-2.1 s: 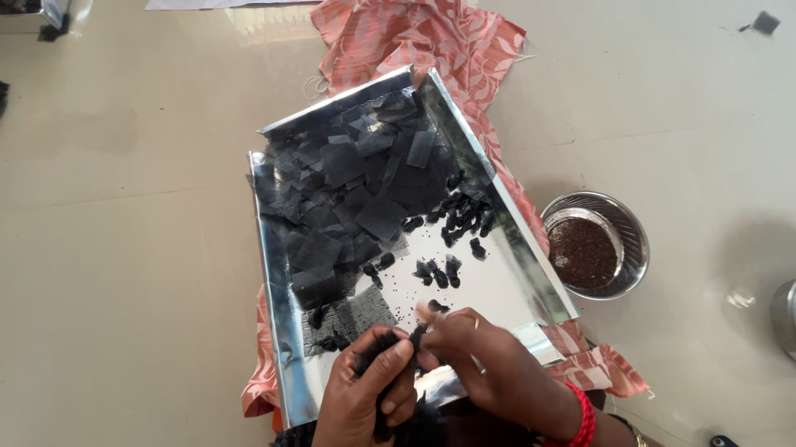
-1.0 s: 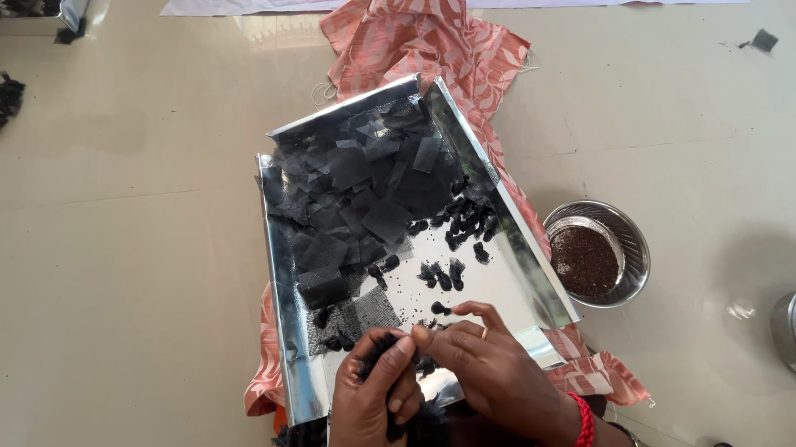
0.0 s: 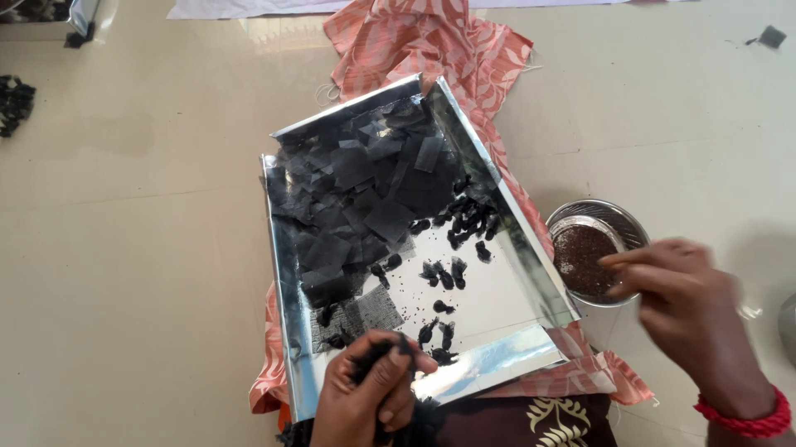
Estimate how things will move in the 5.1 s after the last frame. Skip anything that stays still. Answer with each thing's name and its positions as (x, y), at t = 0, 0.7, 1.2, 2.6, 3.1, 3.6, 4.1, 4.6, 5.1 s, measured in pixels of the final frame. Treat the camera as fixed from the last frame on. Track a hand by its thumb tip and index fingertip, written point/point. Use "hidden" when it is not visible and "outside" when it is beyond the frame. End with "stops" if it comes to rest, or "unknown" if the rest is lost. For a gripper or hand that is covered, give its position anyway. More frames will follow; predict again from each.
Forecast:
black fabric bud garland: (376, 359) (403, 373) (392, 365) (421, 377) (482, 399) (494, 409) (490, 412) stops
rectangular metal tray: (403, 248) (403, 248) (403, 248) (403, 248) (403, 248) (393, 255) (400, 260) (384, 257) (384, 257)
left hand: (400, 351)/(411, 353) (435, 368)/(432, 361) (415, 360)/(431, 351) (455, 378)/(447, 376) (471, 397)/(480, 374) (486, 389)/(481, 389) (486, 407)/(488, 395) (496, 415)/(496, 408) (486, 406)/(494, 401)
right hand: (647, 288)/(619, 285) (459, 340)/(438, 309) (441, 401)/(414, 362) (471, 249)/(434, 216) (437, 244)/(413, 213) (504, 245)/(507, 196) (508, 258)/(497, 218) (406, 221)/(385, 202) (434, 280)/(399, 270)

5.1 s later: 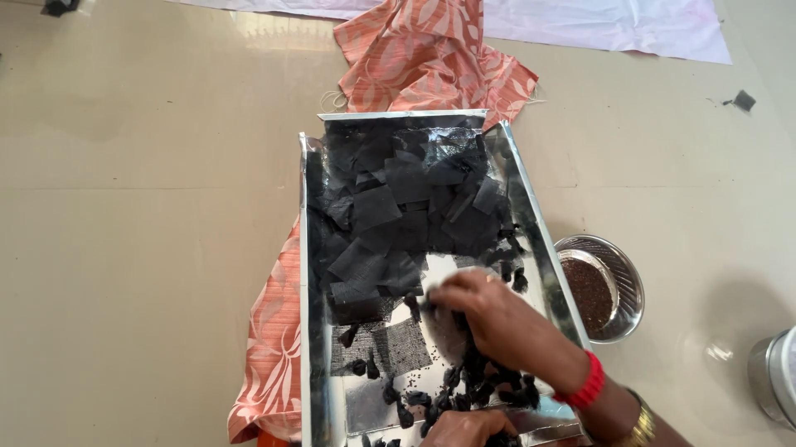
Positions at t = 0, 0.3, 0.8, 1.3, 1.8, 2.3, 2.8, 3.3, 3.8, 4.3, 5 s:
black fabric bud garland: (500, 440) (488, 438) (483, 438) (479, 439) (477, 435) (475, 430) (474, 429) (474, 430) (473, 432) (432, 392) (399, 377)
small black fabric bud: hidden hidden hidden hidden hidden hidden hidden hidden hidden (467, 277) (443, 355)
left hand: (500, 436)/(505, 430) (500, 439)/(500, 439) (493, 439)/(495, 436) outside/(496, 439) (493, 444)/(493, 436) (492, 437)/(491, 432) (492, 436)/(491, 431) (493, 436)/(490, 433) (489, 438)/(488, 433) (465, 390)/(467, 392) (437, 367)/(438, 358)
right hand: (468, 306)/(433, 293) (525, 287)/(504, 269) (514, 244)/(497, 224) (533, 299)/(518, 279) (474, 274)/(447, 237) (508, 240)/(477, 226) (528, 190)/(511, 173) (492, 229)/(482, 182) (488, 288)/(461, 256) (474, 288)/(470, 284) (461, 388)/(451, 362)

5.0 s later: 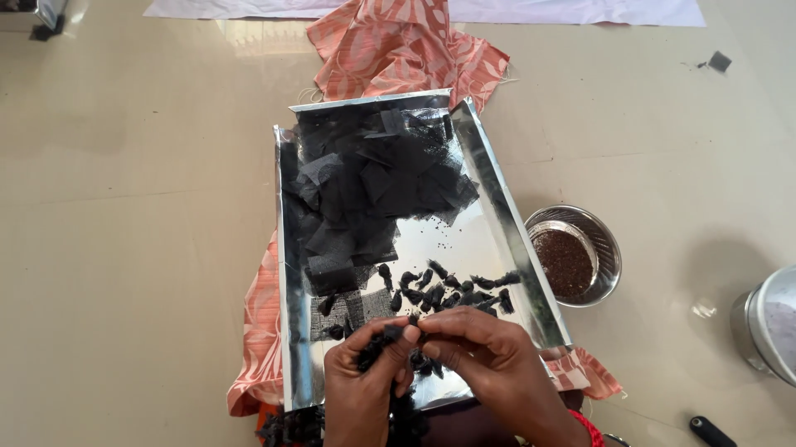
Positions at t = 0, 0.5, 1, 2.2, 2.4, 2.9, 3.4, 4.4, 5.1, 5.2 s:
black fabric bud garland: (378, 346) (385, 349) (386, 349) (399, 353) (394, 349) (407, 373) (397, 373) (388, 361) (366, 363) (361, 356)
small black fabric bud: (415, 323) (422, 329) (425, 332) (443, 357) hidden hidden hidden hidden hidden hidden
left hand: (413, 335)/(414, 327) (421, 339)/(420, 335) (421, 340)/(420, 334) (424, 353)/(427, 347) (424, 347)/(425, 343) (434, 371)/(436, 366) (428, 366)/(424, 358) (415, 356)/(421, 349) (401, 360)/(401, 349) (390, 348)/(392, 340)
right hand: (433, 350)/(423, 329) (434, 354)/(426, 331) (440, 354)/(434, 336) (436, 370)/(424, 367) (465, 316)/(450, 313) (446, 368)/(439, 364) (451, 344)/(433, 309) (469, 370)/(437, 313) (430, 361)/(399, 324) (431, 362)/(401, 336)

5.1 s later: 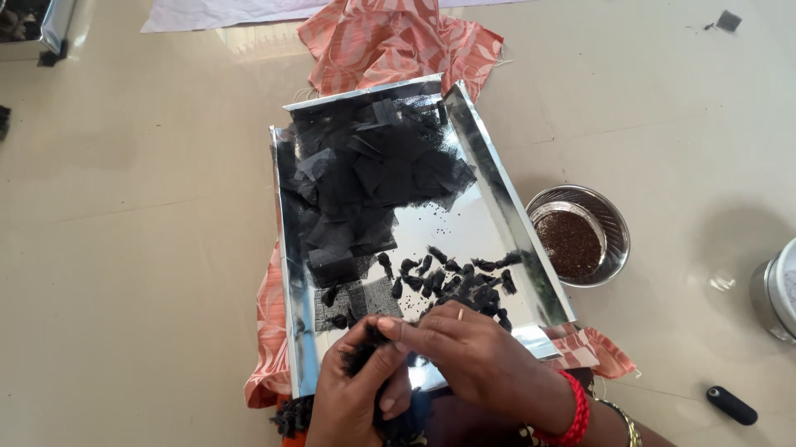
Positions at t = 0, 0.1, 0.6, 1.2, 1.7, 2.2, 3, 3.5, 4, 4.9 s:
black fabric bud garland: (366, 348) (361, 341) (367, 352) (404, 376) (350, 398) (380, 327) (357, 324) (327, 326) (329, 320) (375, 329)
small black fabric bud: hidden hidden hidden hidden (487, 276) (425, 290) (392, 310) (370, 310) hidden hidden
left hand: (400, 343)/(400, 333) (389, 333)/(391, 325) (391, 345)/(393, 338) (433, 396)/(435, 388) (439, 397)/(441, 392) (410, 312)/(419, 310) (389, 320)/(386, 313) (366, 323)/(362, 315) (367, 315)/(362, 308) (405, 336)/(400, 329)
right hand: (427, 343)/(392, 308) (427, 344)/(393, 319) (552, 292)/(544, 298) (568, 268)/(550, 247) (519, 274)/(495, 272) (443, 303)/(441, 294) (399, 374)/(377, 330) (463, 311)/(455, 334) (492, 351)/(492, 367) (431, 359)/(416, 348)

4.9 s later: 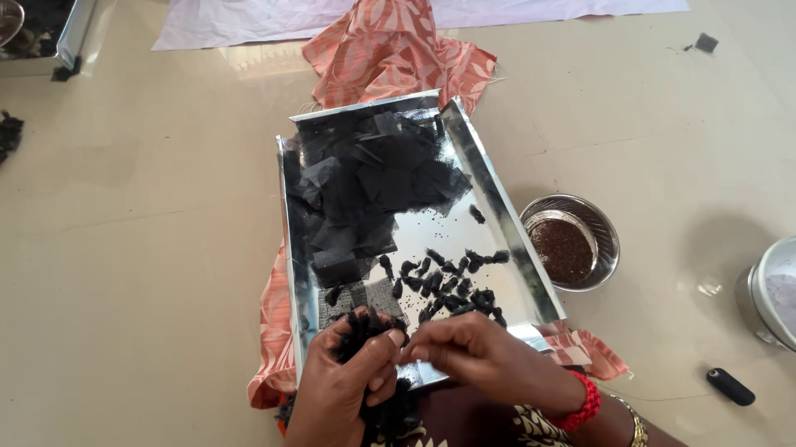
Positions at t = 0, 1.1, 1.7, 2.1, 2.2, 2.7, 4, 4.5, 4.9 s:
black fabric bud garland: (364, 333) (366, 338) (379, 350) (366, 332) (366, 335) (356, 343) (362, 338) (307, 349) (334, 375)
left hand: (393, 339)/(388, 332) (396, 333)/(398, 325) (409, 343)/(410, 335) (386, 327)/(390, 326) (388, 328)/(395, 324) (385, 333)/(389, 327) (384, 335)/(389, 325) (338, 340)/(330, 332) (383, 375)/(380, 369)
right hand: (419, 360)/(404, 351) (447, 366)/(428, 371) (466, 323)/(455, 324) (424, 348)/(392, 320) (421, 363)/(389, 342) (565, 285)/(555, 289) (422, 365)/(388, 349) (529, 309)/(539, 305) (528, 308)/(516, 279)

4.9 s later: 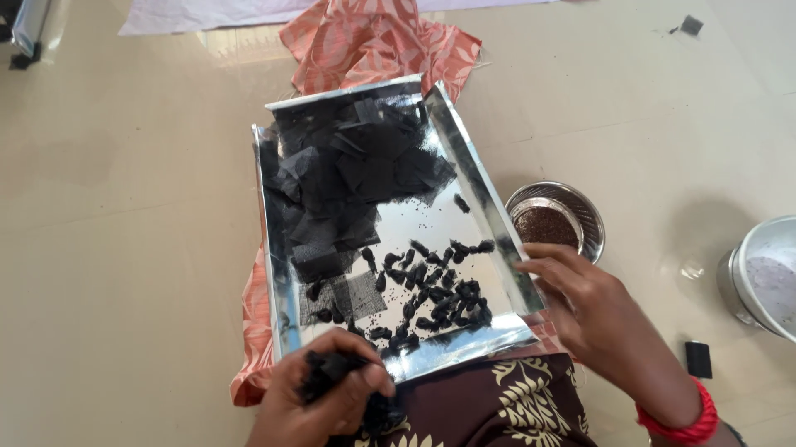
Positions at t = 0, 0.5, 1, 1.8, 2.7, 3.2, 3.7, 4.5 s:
black fabric bud garland: (327, 374) (325, 392) (303, 399) (298, 371) (314, 388) (368, 393) (379, 400) (395, 391)
left hand: (377, 373)/(375, 366) (376, 397)/(374, 386) (352, 393)/(358, 381) (345, 367)/(350, 360) (357, 390)/(357, 379) (407, 392)/(408, 391) (415, 401)/(414, 403) (426, 388)/(432, 390)
right hand: (525, 303)/(513, 273) (444, 402)/(427, 403) (432, 416)/(418, 422) (470, 364)/(463, 380) (426, 397)/(415, 410) (486, 377)/(471, 395) (715, 296)/(711, 295) (471, 294)/(460, 285)

